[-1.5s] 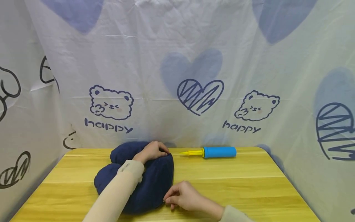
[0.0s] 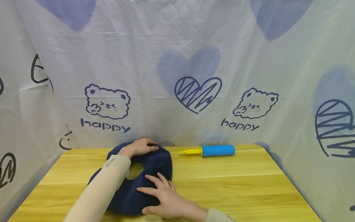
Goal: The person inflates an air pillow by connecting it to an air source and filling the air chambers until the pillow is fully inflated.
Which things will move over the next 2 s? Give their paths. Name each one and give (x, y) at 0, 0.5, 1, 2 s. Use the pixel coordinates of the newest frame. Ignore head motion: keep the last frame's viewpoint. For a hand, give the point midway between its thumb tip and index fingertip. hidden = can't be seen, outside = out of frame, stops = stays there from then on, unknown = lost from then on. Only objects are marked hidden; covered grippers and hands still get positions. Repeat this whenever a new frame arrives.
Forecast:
navy blue U-shaped neck pillow: (141, 178) (138, 180) (137, 187) (154, 192)
left hand: (158, 145) (152, 146) (143, 153) (136, 171)
right hand: (141, 193) (146, 184) (158, 176) (177, 168)

